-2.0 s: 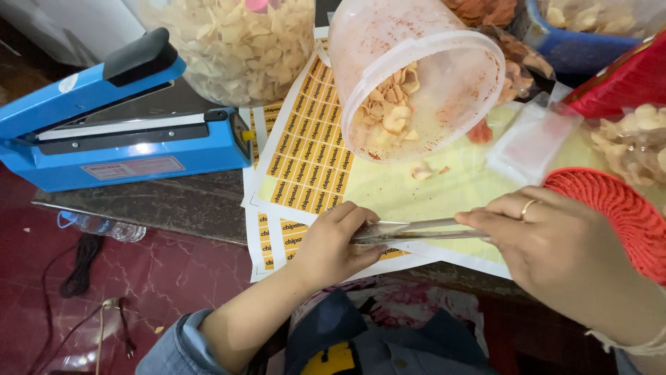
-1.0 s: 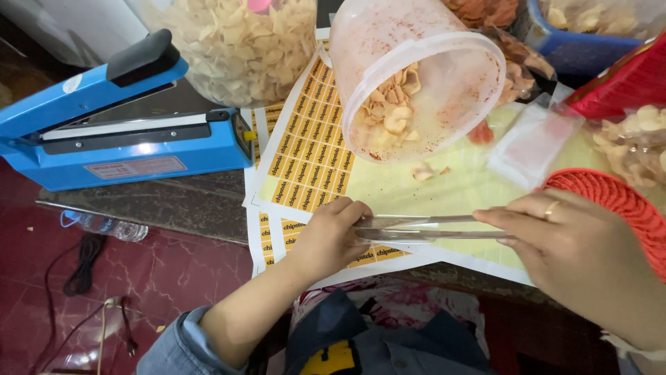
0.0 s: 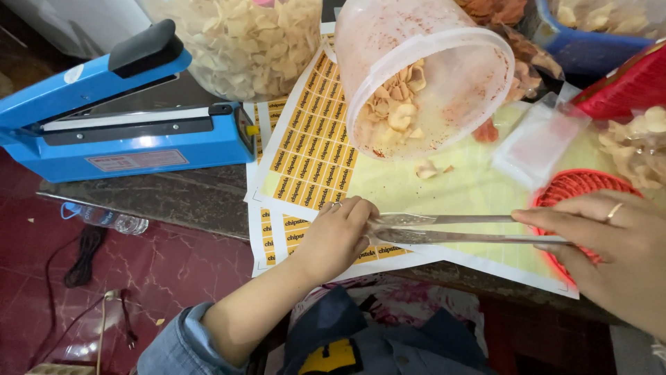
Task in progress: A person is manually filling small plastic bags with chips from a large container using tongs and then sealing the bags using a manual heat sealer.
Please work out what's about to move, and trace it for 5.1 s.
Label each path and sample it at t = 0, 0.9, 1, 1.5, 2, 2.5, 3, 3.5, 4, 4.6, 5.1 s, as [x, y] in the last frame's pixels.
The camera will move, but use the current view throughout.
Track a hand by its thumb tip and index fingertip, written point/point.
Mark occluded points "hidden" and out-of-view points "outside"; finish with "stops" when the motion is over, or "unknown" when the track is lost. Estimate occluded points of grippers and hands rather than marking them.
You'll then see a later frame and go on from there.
metal tongs: [484, 228] [466, 235] [485, 233] [494, 229] [485, 228] [468, 231] [508, 231] [559, 230] [590, 212] [562, 219] [539, 184]
small clear plastic bag: [387, 228] [391, 236] [388, 232] [391, 226] [391, 231] [395, 235] [393, 230] [390, 220] [334, 202] [339, 200] [340, 190]
left hand: [360, 239]/[370, 219] [372, 248]/[374, 227] [375, 248]/[369, 220] [382, 245]/[372, 219] [377, 245]/[374, 223] [380, 252]/[387, 224] [382, 239]/[380, 223] [373, 230]/[369, 208] [351, 214]/[364, 191] [368, 233]/[360, 187] [357, 207]/[332, 202]
right hand: [552, 235]/[517, 212] [531, 241]/[500, 225] [550, 241]/[521, 218] [561, 239]/[527, 212] [550, 232]/[515, 208] [534, 233]/[498, 217] [581, 242]/[546, 211] [632, 249]/[618, 212] [562, 269]/[631, 219] [535, 272]/[540, 225] [530, 243]/[549, 217]

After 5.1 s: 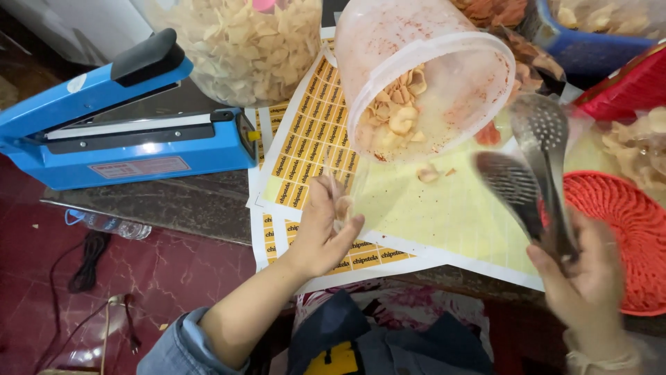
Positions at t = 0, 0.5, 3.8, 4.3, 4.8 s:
metal tongs: [541, 187] [506, 150] [547, 220] [490, 220] [478, 219]
small clear plastic bag: [341, 195] [355, 207] [374, 225] stops
large pale round chip: [403, 121] [403, 121] [412, 219] [364, 225] [362, 223]
left hand: [359, 212]/[333, 207] [378, 228]/[345, 186] [362, 219]/[364, 203] [371, 225]/[363, 205] [372, 232]/[367, 202]
right hand: [532, 247]/[552, 220] [541, 148]/[523, 144] [632, 195]/[638, 195] [573, 213]/[528, 193] [540, 218]/[509, 197]

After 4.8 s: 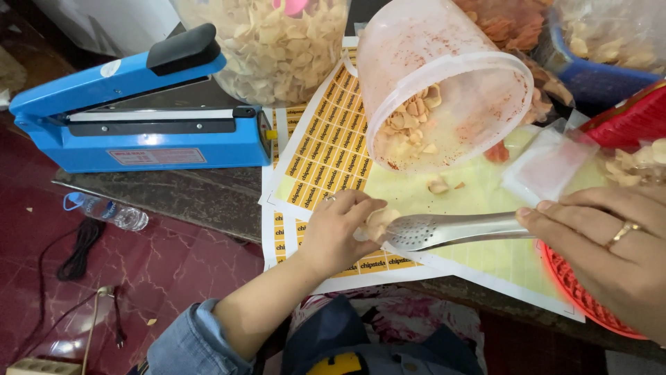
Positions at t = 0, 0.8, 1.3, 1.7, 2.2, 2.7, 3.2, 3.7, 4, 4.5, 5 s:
metal tongs: [494, 226] [500, 211] [524, 222] [536, 225] [543, 232] [520, 238] [518, 233] [568, 226] [587, 203] [485, 220] [497, 230]
small clear plastic bag: [383, 226] [384, 208] [390, 221] [391, 227] [395, 232] [389, 239] [393, 230] [406, 214] [385, 192] [399, 222] [404, 235]
large pale round chip: [383, 222] [383, 208] [397, 221] [405, 228] [406, 234] [399, 244] [402, 231] [399, 220] [384, 190] [398, 216] [401, 226]
left hand: [381, 234]/[380, 205] [361, 224]/[363, 197] [374, 240]/[373, 206] [379, 249]/[380, 227] [383, 256]/[380, 232] [386, 259]/[382, 237] [389, 252]/[381, 237] [383, 218]/[383, 227] [376, 206]/[382, 205] [403, 232]/[396, 230] [404, 229]/[398, 232]
right hand: [554, 228]/[526, 206] [551, 221]/[536, 204] [557, 237]/[549, 202] [579, 236]/[560, 206] [575, 246]/[557, 217] [552, 253]/[537, 224] [548, 249]/[535, 222] [600, 260]/[590, 218] [600, 284]/[601, 243] [421, 274]/[437, 244] [423, 267]/[434, 256]

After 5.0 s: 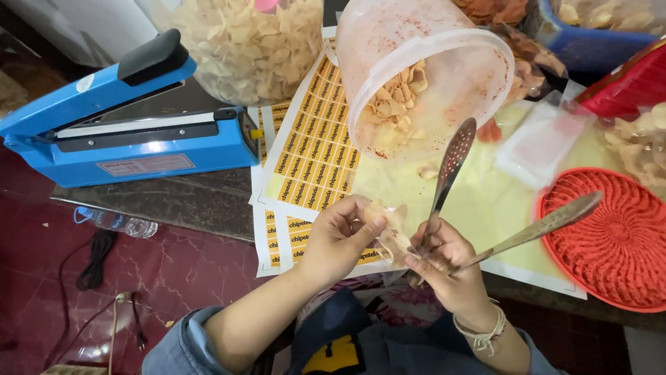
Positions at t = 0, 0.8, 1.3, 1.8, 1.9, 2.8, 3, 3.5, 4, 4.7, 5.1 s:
metal tongs: [479, 214] [464, 214] [472, 212] [472, 211] [484, 211] [494, 107] [486, 101] [463, 91] [457, 89] [463, 99] [467, 98]
small clear plastic bag: [385, 226] [382, 238] [389, 237] [379, 222] [373, 214] [360, 208] [362, 207] [378, 196] [380, 196] stops
left hand: [383, 220]/[377, 224] [371, 210]/[371, 214] [383, 218]/[381, 221] [399, 256]/[389, 213] [389, 246]/[376, 204] [369, 229]/[343, 198] [371, 229]/[345, 194] [369, 229]/[363, 184] [360, 231]/[363, 177] [358, 231]/[362, 184] [360, 232]/[363, 186]
right hand: [406, 256]/[418, 245] [407, 272]/[414, 246] [408, 268]/[420, 246] [428, 264]/[427, 240] [465, 264]/[452, 235] [524, 111]/[510, 103] [504, 99]/[485, 91] [483, 77]/[468, 84] [473, 81]/[462, 84] [492, 100]/[466, 85] [492, 95]/[477, 87]

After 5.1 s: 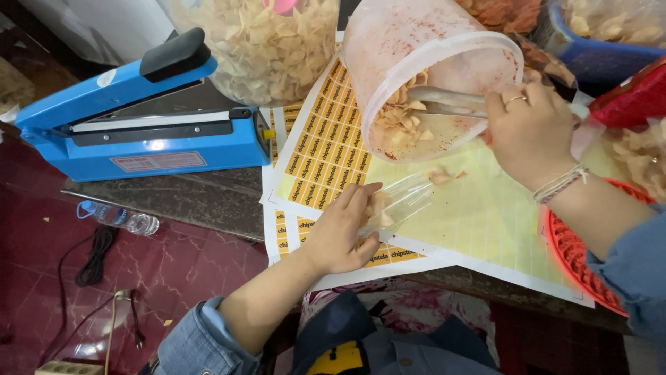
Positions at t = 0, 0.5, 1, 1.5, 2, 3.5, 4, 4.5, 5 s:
metal tongs: [484, 105] [457, 105] [468, 104] [500, 107] [514, 104] [509, 114] [511, 148] [512, 155] [518, 156]
small clear plastic bag: [398, 203] [397, 202] [396, 200] [404, 213] [406, 213] [362, 185] stops
left hand: [375, 235]/[379, 189] [373, 235]/[379, 190] [377, 232]/[374, 185] [378, 232]/[385, 194] [380, 234]/[386, 196] [373, 205]/[351, 166] [374, 204]/[349, 169] [378, 208]/[348, 172] [380, 209]/[346, 172]
right hand: [509, 103]/[494, 95] [479, 103]/[467, 96] [503, 107]/[480, 98] [525, 124]/[524, 97] [551, 125]/[559, 96] [537, 139]/[541, 117] [551, 174]/[543, 152] [555, 179]/[550, 155] [563, 177]/[558, 155]

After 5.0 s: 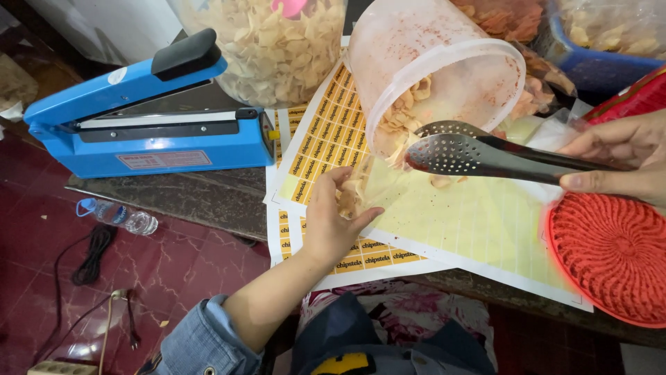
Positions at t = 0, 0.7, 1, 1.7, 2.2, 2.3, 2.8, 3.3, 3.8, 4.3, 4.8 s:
metal tongs: [515, 160] [531, 146] [524, 152] [518, 151] [553, 136] [546, 142] [513, 145] [478, 145] [469, 134] [502, 120] [505, 115]
small clear plastic bag: [367, 189] [370, 194] [369, 193] [361, 191] [347, 190] [345, 186] [353, 184] [358, 184] [357, 185] [347, 173] [347, 171]
left hand: [380, 210]/[347, 174] [379, 214]/[358, 177] [379, 212]/[355, 176] [378, 207]/[353, 180] [378, 204]/[342, 181] [377, 204]/[343, 178] [371, 206]/[351, 184] [377, 212]/[351, 182] [374, 204]/[354, 183] [367, 194]/[351, 173] [366, 194]/[348, 178]
right hand: [558, 182]/[554, 160] [579, 162]/[574, 128] [560, 168]/[554, 139] [556, 165]/[550, 130] [598, 164]/[608, 121] [582, 163]/[592, 131] [530, 165]/[535, 133] [505, 152]/[488, 135] [494, 140]/[477, 128] [533, 134]/[517, 114] [525, 135]/[527, 101]

